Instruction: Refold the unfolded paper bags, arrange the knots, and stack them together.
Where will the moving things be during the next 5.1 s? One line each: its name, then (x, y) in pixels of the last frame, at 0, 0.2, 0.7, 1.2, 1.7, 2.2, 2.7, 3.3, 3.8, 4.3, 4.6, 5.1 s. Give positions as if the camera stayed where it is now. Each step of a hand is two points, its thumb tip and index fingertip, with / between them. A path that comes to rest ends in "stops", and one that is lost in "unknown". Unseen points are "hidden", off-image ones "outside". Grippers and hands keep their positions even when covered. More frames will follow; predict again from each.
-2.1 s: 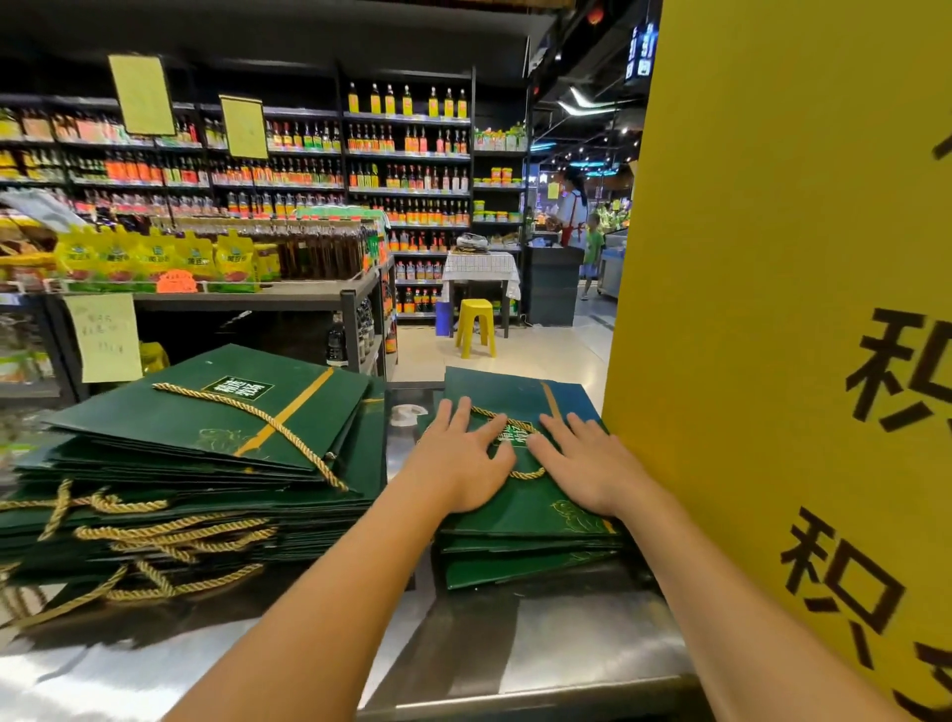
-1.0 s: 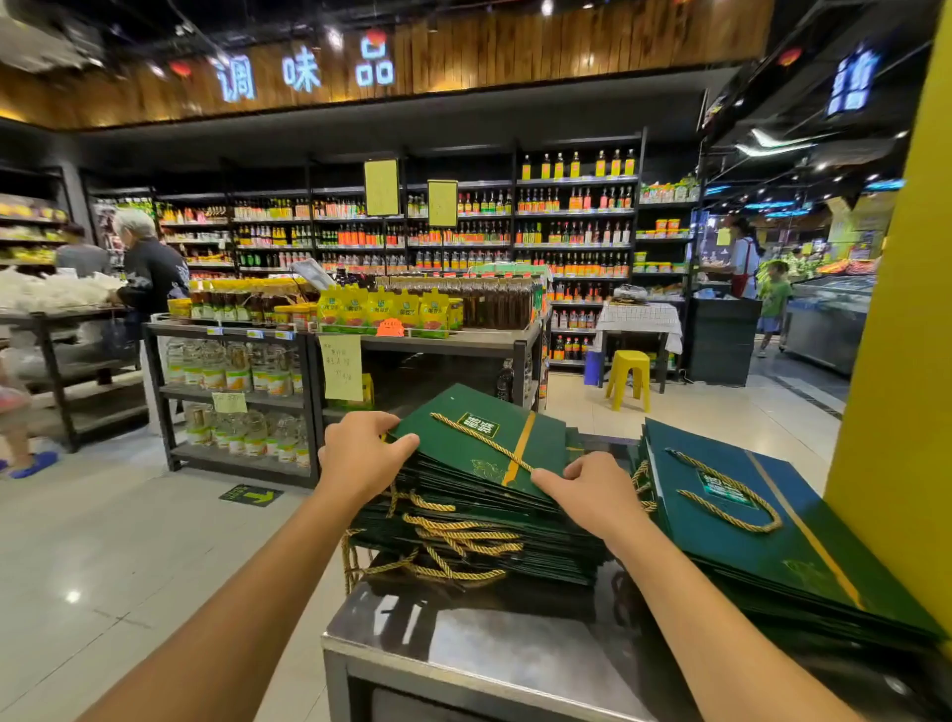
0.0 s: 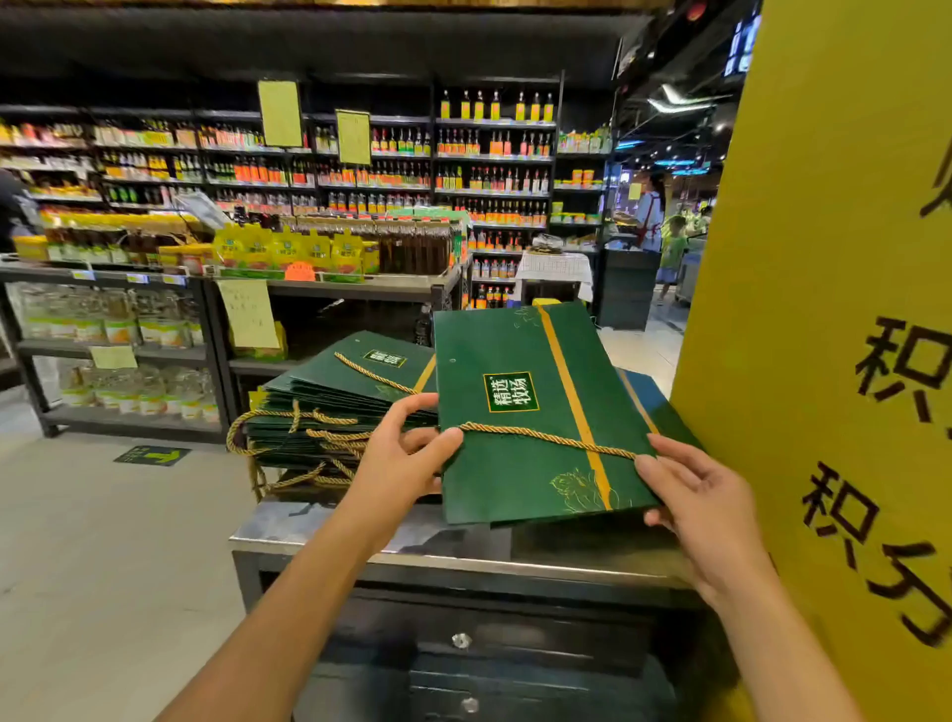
green paper gift bag with gold rope handles: (538, 409) (554, 434) (547, 449) (545, 450) (559, 477) (573, 518) (569, 537) (565, 540) (568, 538) (564, 531) (567, 532) (574, 541)
left hand: (455, 435)/(446, 403) (470, 459)/(459, 424) (456, 477)/(451, 458) (459, 484)/(454, 468) (464, 506)/(456, 490) (480, 522)/(468, 511) (496, 452)/(505, 441) (499, 447)/(511, 427) (500, 450)/(511, 423) (509, 451)/(510, 424) (518, 471)/(515, 426) (509, 453)/(516, 448)
right hand: (639, 460)/(645, 436) (651, 481)/(652, 467) (665, 473)/(662, 512) (681, 484)/(681, 480) (645, 484)/(659, 450) (529, 426)/(526, 416) (528, 445)/(521, 435) (529, 445)/(527, 438) (534, 452)/(520, 438) (511, 429)/(512, 446) (516, 435)/(517, 439) (530, 438)/(526, 442)

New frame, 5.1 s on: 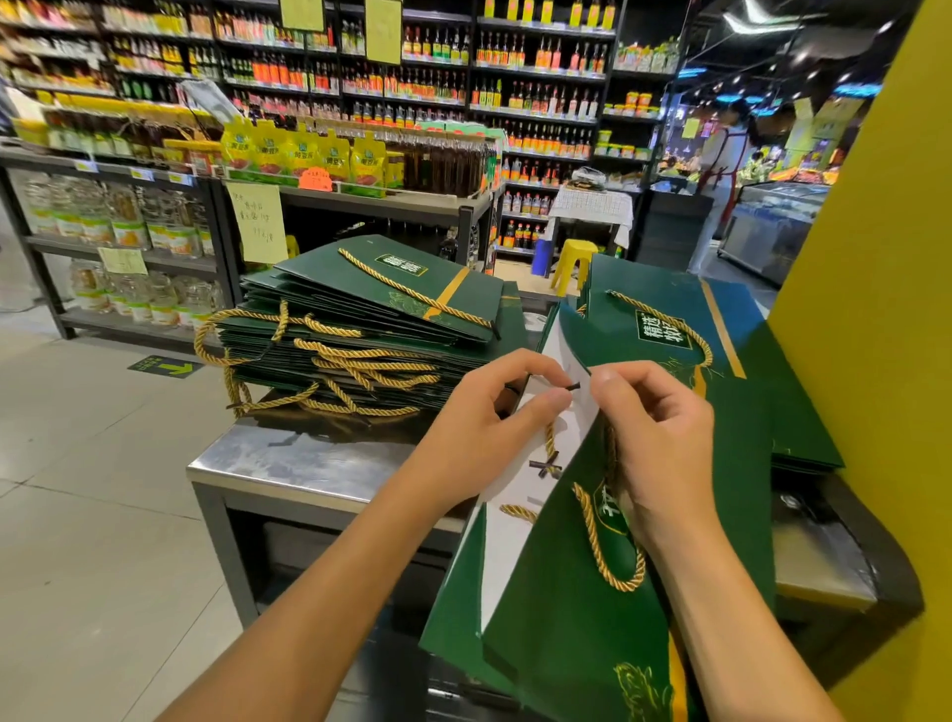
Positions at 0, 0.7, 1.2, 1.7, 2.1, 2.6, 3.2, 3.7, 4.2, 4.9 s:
green paper gift bag with gold rope handles: (631, 514) (622, 505) (609, 482) (614, 485) (615, 478) (865, 67) (658, 483) (646, 500) stops
left hand: (558, 393)/(567, 387) (510, 367)/(512, 378) (529, 407)/(510, 372) (533, 400)/(519, 397) (516, 379)/(493, 426) (486, 100)/(521, 162) (534, 413)/(534, 413) (522, 425)/(524, 428) (516, 431)/(522, 426) (513, 433)/(520, 428)
right hand: (590, 375)/(586, 380) (555, 379)/(558, 382) (599, 417)/(596, 382) (727, 467)/(773, 513) (754, 453)/(770, 476) outside (752, 473)/(759, 452) (526, 402)/(556, 394) (551, 391)/(547, 393) (570, 449)/(564, 417)

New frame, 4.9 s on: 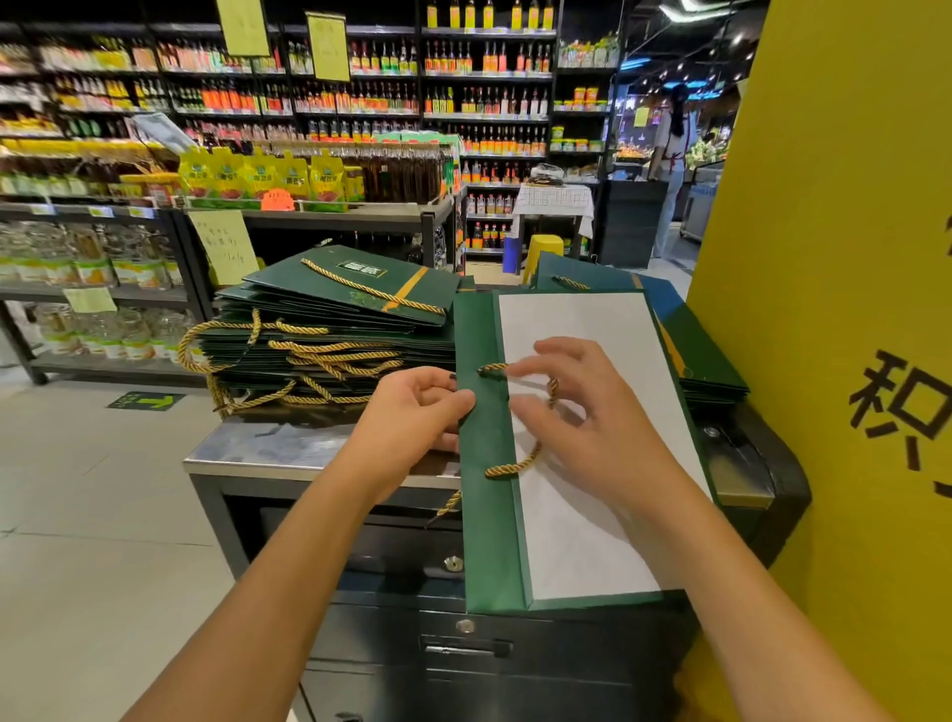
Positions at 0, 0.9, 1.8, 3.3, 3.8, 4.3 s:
green paper gift bag with gold rope handles: (577, 439) (577, 437) (573, 399) (572, 422) (561, 435) (562, 444)
left hand: (468, 397)/(475, 394) (483, 417)/(483, 393) (467, 372)/(470, 376) (474, 379)/(471, 383) (464, 393)/(472, 393) (465, 395)/(468, 402)
right hand: (511, 400)/(504, 373) (544, 412)/(535, 412) (687, 387)/(694, 387) (635, 383)/(677, 345) (496, 384)/(496, 373) (555, 360)/(552, 365)

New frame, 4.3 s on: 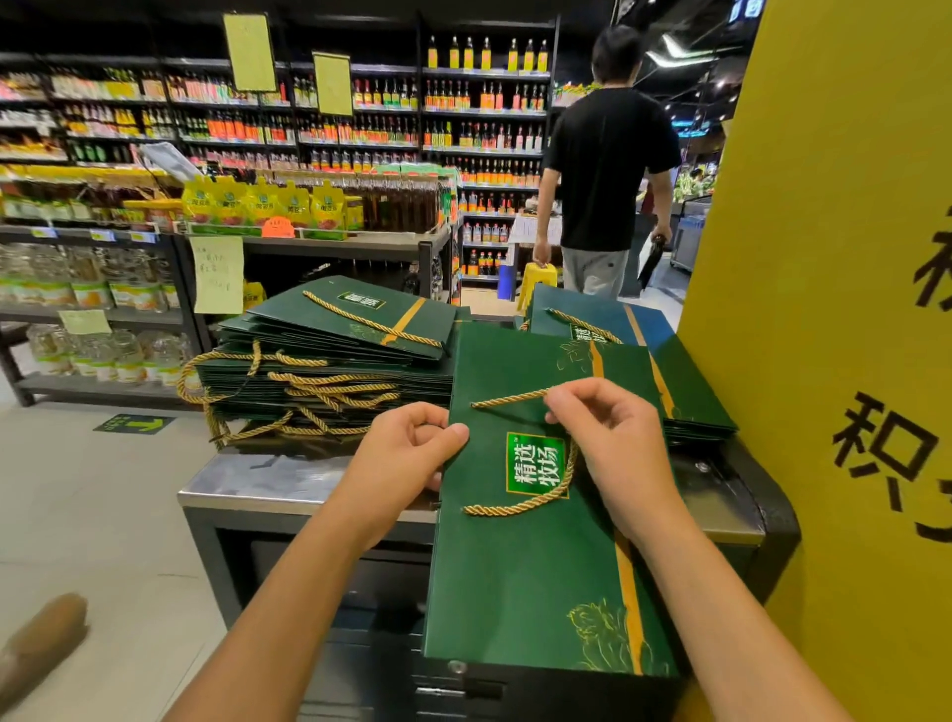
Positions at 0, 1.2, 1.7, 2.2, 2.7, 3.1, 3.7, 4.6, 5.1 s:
green paper gift bag with gold rope handles: (558, 479) (556, 490) (553, 472) (557, 450) (605, 318) (609, 310) (604, 325) (612, 339) (612, 339)
left hand: (462, 430)/(465, 436) (458, 428)/(465, 435) (450, 424)/(456, 425) (456, 452)/(461, 391) (531, 308)/(521, 268) (563, 300)/(551, 278) (581, 278)/(568, 266) (584, 340)/(579, 323) (443, 282)/(439, 286)
right hand: (551, 396)/(548, 401) (515, 475)/(512, 482) (636, 485)/(646, 462) (644, 456)/(649, 428) (654, 340)/(674, 314) (641, 323)/(666, 318) (629, 313)/(632, 311) (609, 345)/(614, 335) (530, 287)/(537, 311)

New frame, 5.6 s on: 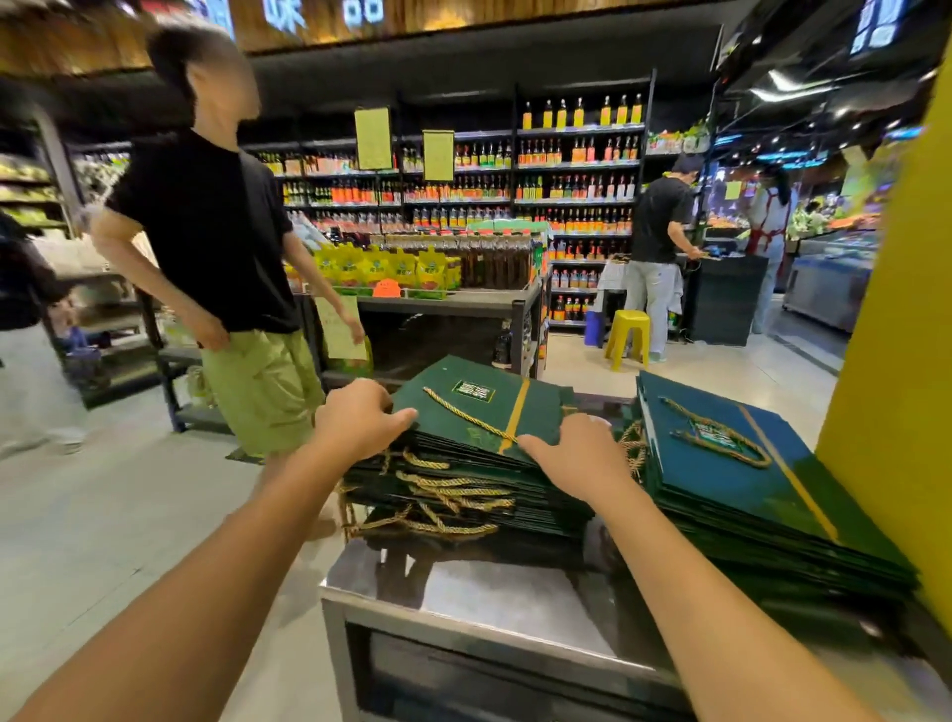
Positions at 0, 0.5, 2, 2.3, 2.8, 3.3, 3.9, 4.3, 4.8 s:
green paper gift bag with gold rope handles: (479, 406) (485, 381) (530, 585) (536, 603) (540, 611) (546, 626) (550, 626) (553, 624) (558, 629)
left hand: (416, 410)/(377, 432) (410, 403)/(392, 389) (472, 579)/(452, 531) (482, 603)/(448, 533) (452, 574)/(452, 528) (439, 551)/(451, 518) (439, 553)/(447, 510) (455, 549)/(465, 506) (459, 546)/(464, 505)
right hand: (517, 431)/(557, 454) (555, 406)/(555, 415) (640, 590)/(634, 574) (537, 571)/(521, 553) (482, 548)/(477, 534) (484, 534)/(475, 530) (483, 536)/(465, 527) (483, 534)/(482, 528) (483, 540)/(481, 529)

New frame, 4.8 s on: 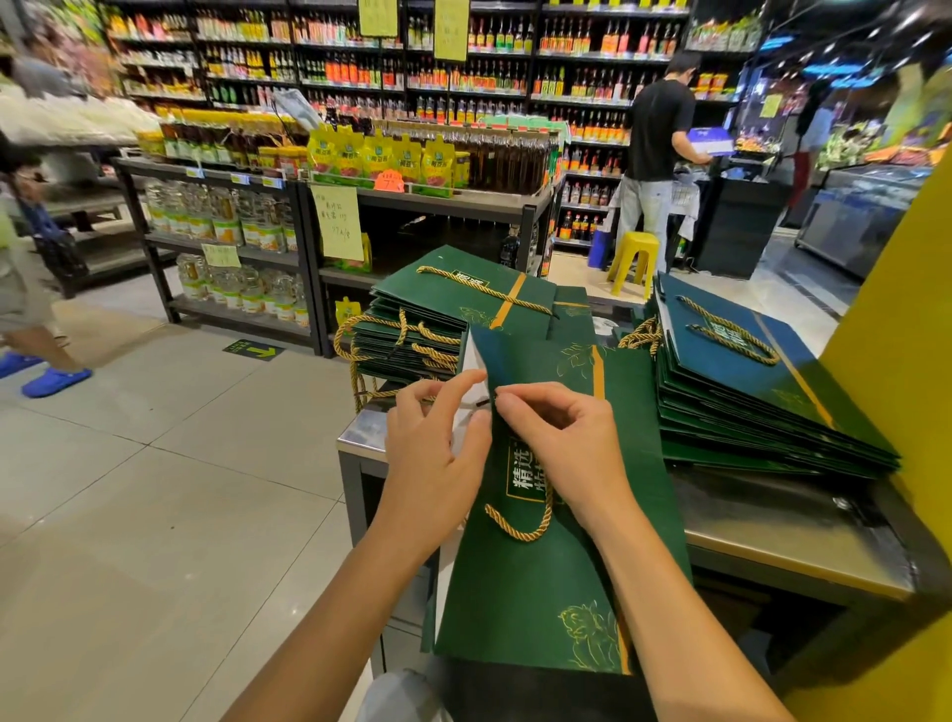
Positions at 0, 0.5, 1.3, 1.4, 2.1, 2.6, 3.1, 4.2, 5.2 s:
green paper gift bag with gold rope handles: (559, 488) (560, 486) (558, 490) (560, 491) (548, 477) (534, 458) (620, 197) (541, 449) (541, 451)
left hand: (480, 403)/(485, 369) (482, 404)/(503, 370) (459, 404)/(449, 372) (449, 423)/(446, 378) (454, 438)/(454, 401) (434, 393)/(431, 434) (401, 217)/(440, 234) (466, 399)/(462, 403) (457, 394)/(467, 402)
right hand: (503, 400)/(501, 391) (500, 388)/(504, 397) (507, 395)/(515, 401) (498, 394)/(508, 398) (599, 449)/(612, 426) (626, 439)/(663, 485) (797, 249)/(745, 280) (533, 396)/(539, 380) (482, 396)/(484, 408)

